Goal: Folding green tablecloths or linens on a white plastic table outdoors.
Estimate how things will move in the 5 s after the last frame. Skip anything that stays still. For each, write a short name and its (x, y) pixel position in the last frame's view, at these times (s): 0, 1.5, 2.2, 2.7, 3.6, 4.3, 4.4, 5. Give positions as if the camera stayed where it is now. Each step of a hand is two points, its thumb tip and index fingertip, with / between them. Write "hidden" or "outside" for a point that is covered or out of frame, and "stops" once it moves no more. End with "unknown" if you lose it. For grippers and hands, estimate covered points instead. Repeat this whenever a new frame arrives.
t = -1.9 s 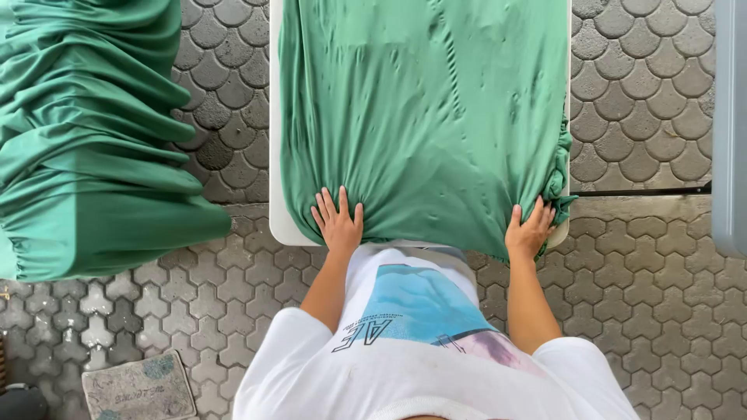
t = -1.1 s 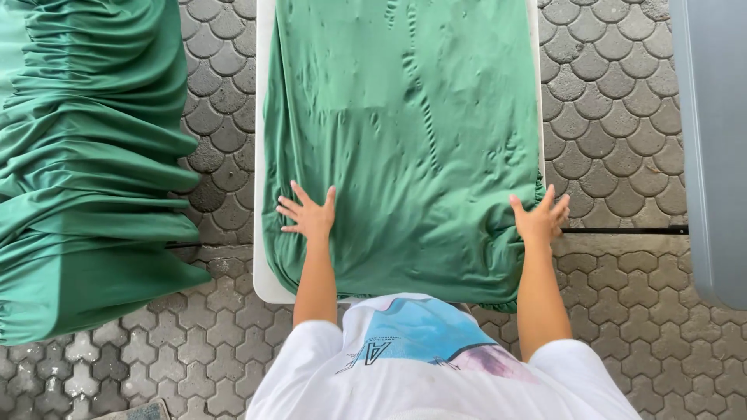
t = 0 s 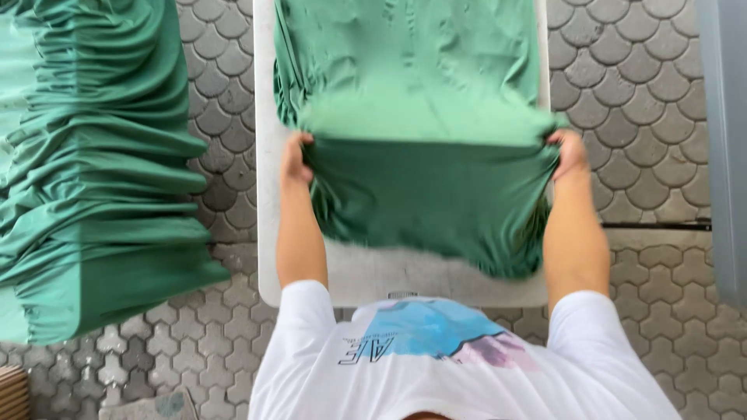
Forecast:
green tablecloth: (420, 134) (412, 159) (407, 139) (406, 135) (408, 125) (406, 146) (406, 148) (414, 154)
left hand: (313, 135)/(313, 135) (304, 191)/(292, 192) (341, 211)/(322, 196) (325, 227)/(303, 220) (344, 159)/(328, 143) (347, 223)/(331, 204) (336, 212)/(314, 191) (335, 199)/(331, 180)
right hand: (555, 136)/(550, 139) (534, 187)/(527, 178) (499, 199)/(525, 181) (504, 216)/(515, 207) (479, 155)/(503, 135) (485, 223)/(505, 204) (494, 209)/(522, 189) (511, 197)/(502, 174)

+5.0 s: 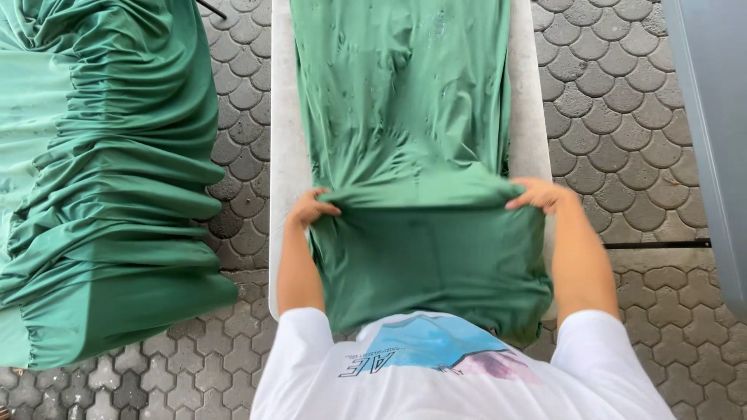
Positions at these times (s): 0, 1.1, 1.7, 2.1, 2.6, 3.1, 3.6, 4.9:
green tablecloth: (416, 169) (418, 167) (416, 161) (415, 167) (413, 149) (411, 143) (413, 170) (422, 183)
left hand: (340, 213)/(336, 196) (319, 200)/(300, 207) (324, 236)/(315, 245) (318, 238)/(307, 237) (362, 194)/(347, 177) (361, 187)/(347, 172) (361, 238)/(351, 222) (340, 318)/(335, 304)
right hand: (509, 209)/(500, 188) (511, 206)/(547, 192) (523, 230)/(535, 235) (525, 228)/(535, 230) (484, 195)/(499, 179) (479, 183)/(500, 170) (483, 233)/(494, 219) (557, 305)/(556, 295)

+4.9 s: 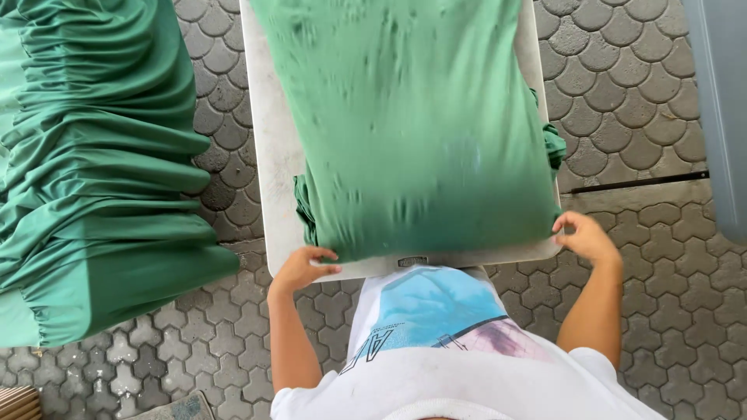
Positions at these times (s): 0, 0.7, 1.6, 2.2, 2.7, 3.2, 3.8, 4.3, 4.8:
green tablecloth: (414, 128) (406, 125) (403, 114) (402, 122) (403, 126) (403, 121) (404, 116) (409, 136) (414, 136)
left hand: (341, 273)/(335, 260) (295, 175)/(303, 184) (333, 164)/(317, 156) (325, 214)/(330, 222) (330, 195)/(306, 186) (369, 161)/(346, 143) (361, 172)/(338, 131) (355, 221)/(345, 191) (340, 211)/(345, 181)
right hand: (557, 243)/(557, 233) (523, 145)/(518, 153) (510, 140)/(517, 135) (507, 179)/(521, 175) (526, 183)/(544, 167) (492, 144)/(518, 121) (475, 146)/(505, 96) (492, 202)/(503, 171) (510, 184)/(502, 150)

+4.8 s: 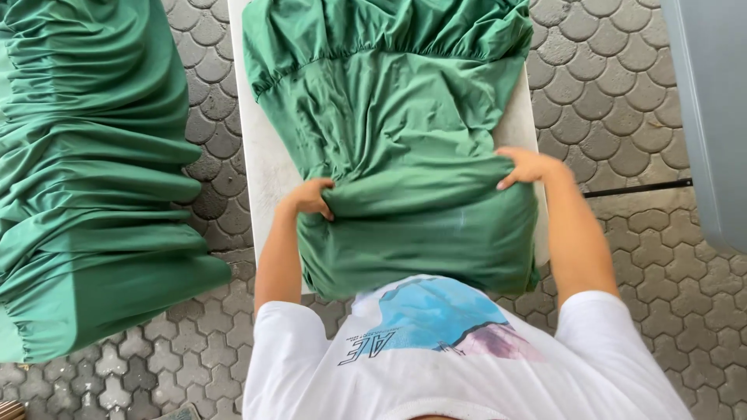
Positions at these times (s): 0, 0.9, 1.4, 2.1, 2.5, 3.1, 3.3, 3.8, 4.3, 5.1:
green tablecloth: (403, 146) (394, 147) (396, 136) (397, 139) (401, 149) (409, 161) (409, 163) (410, 102) (414, 160) (406, 155)
left hand: (329, 221)/(335, 190) (285, 222)/(274, 214) (288, 182)/(275, 194) (322, 144)/(303, 127) (345, 163)/(333, 152) (340, 215)/(335, 172) (342, 214)/(340, 179) (281, 156)/(284, 134) (297, 235)/(296, 232) (341, 121)/(327, 103)
right hand: (497, 193)/(489, 159) (540, 192)/(557, 183) (516, 160)/(539, 153) (480, 128)/(504, 104) (480, 150)/(491, 132) (480, 191)/(484, 150) (483, 205)/(475, 171) (549, 117)/(559, 76) (543, 211)/(544, 201) (509, 101)/(508, 93)

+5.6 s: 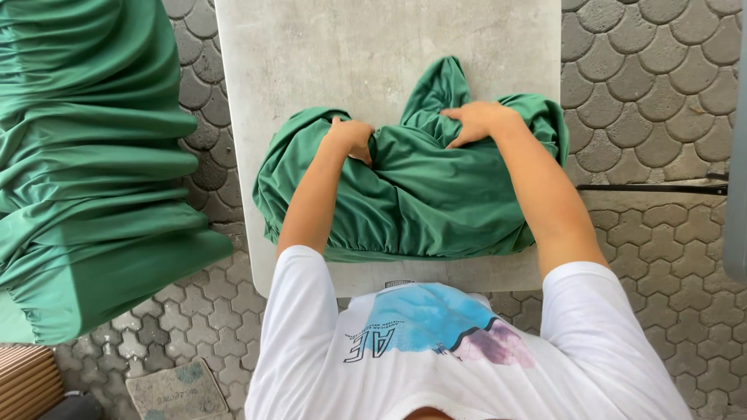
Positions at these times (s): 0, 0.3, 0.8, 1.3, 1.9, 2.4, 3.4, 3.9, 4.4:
green tablecloth: (414, 181) (410, 202) (409, 210) (416, 211) (416, 213) (414, 207) (417, 203) (416, 195) (414, 206)
left hand: (371, 163)/(368, 142) (365, 191)/(363, 176) (345, 155)/(329, 129) (308, 146)/(306, 163) (290, 176)/(294, 193) (317, 216)/(297, 202) (302, 215)/(280, 207) (322, 185)/(310, 169) (347, 253)/(330, 234)
right hand: (446, 150)/(442, 114) (464, 166)/(470, 167) (474, 149)/(488, 130) (514, 133)/(510, 143) (517, 144)/(526, 143) (500, 166)/(523, 147) (528, 156)/(552, 141) (496, 126)/(500, 111) (516, 209)/(532, 190)

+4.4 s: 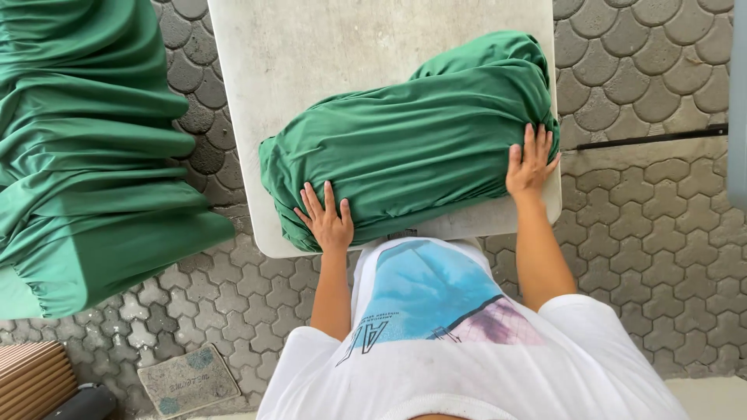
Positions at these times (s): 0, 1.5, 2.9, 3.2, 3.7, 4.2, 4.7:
green tablecloth: (411, 149) (417, 138) (423, 136) (420, 138) (419, 154) (397, 149) (402, 137)
left hand: (346, 200)/(327, 182) (398, 113)/(386, 95) (411, 107)/(399, 83) (327, 161)/(310, 145) (280, 159)/(264, 164) (301, 207)/(305, 211) (310, 172)/(317, 177)
right hand: (514, 145)/(528, 123) (539, 27)/(547, 20) (543, 102)/(546, 89) (511, 141)/(531, 118) (491, 186)/(519, 194) (469, 128)/(496, 119) (423, 178)/(452, 170)

